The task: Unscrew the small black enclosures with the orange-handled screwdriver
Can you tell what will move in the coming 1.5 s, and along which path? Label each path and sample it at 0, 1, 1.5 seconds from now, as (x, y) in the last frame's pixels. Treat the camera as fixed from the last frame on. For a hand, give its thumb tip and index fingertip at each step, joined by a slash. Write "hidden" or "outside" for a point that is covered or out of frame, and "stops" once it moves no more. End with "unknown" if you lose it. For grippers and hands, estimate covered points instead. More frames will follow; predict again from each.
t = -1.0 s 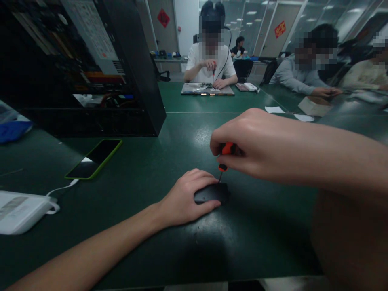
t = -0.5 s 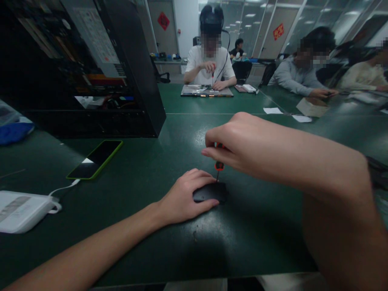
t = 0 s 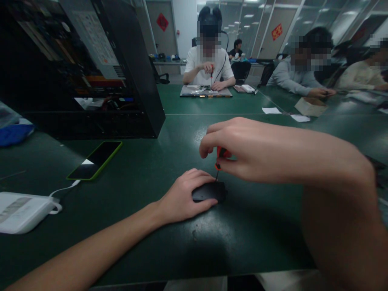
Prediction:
orange-handled screwdriver: (219, 162) (221, 156) (212, 168)
left hand: (216, 203)/(217, 182) (208, 199)/(211, 181) (208, 197)/(209, 182)
right hand: (219, 161)/(213, 164) (214, 160)/(215, 161) (207, 166)/(213, 178)

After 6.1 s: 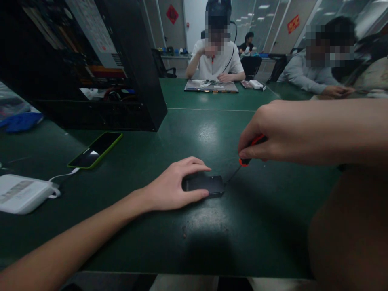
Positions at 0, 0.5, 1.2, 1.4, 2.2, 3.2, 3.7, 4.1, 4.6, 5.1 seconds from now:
orange-handled screwdriver: hidden hidden (240, 161) (241, 161) (260, 183) (250, 172) (256, 177) (249, 171) (243, 175) (237, 178)
left hand: (208, 190)/(212, 171) (216, 195)/(220, 180) (215, 197)/(217, 178) (215, 197)/(217, 178) (215, 196)/(217, 178) (217, 198)/(218, 179) stops

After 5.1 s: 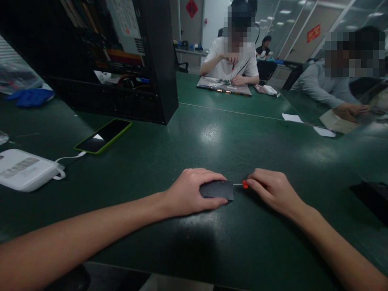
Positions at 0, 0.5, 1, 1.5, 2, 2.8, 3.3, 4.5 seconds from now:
orange-handled screwdriver: (246, 184) (238, 185) (242, 185) (268, 187) (247, 190) (256, 194) (255, 197) (236, 192)
small black enclosure body: (217, 192) (213, 192) (215, 189) (215, 187) (217, 185) stops
black enclosure cover plate: (216, 189) (212, 188) (214, 184) (214, 182) (215, 181) stops
left hand: (225, 203)/(226, 183) (212, 201)/(218, 180) (212, 196)/(214, 176) (213, 194)/(214, 177) (216, 193)/(216, 175) stops
right hand: (246, 181)/(248, 187) (238, 189)/(236, 183) (245, 190)/(241, 184) (267, 192)/(270, 186) (247, 197)/(249, 190) (261, 199)/(263, 195) (260, 202)/(262, 197) (239, 199)/(240, 193)

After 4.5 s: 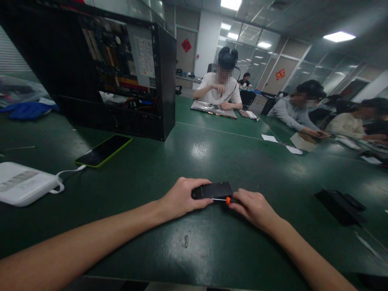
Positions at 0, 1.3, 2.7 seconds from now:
orange-handled screwdriver: (229, 200) (229, 202) (239, 183)
black enclosure cover plate: (212, 190) (211, 191) (192, 174)
left hand: (211, 202)/(213, 185) (210, 201)/(212, 186) (189, 167)/(192, 168)
right hand: (231, 206)/(232, 201) (231, 207)/(233, 203) (240, 187)/(239, 186)

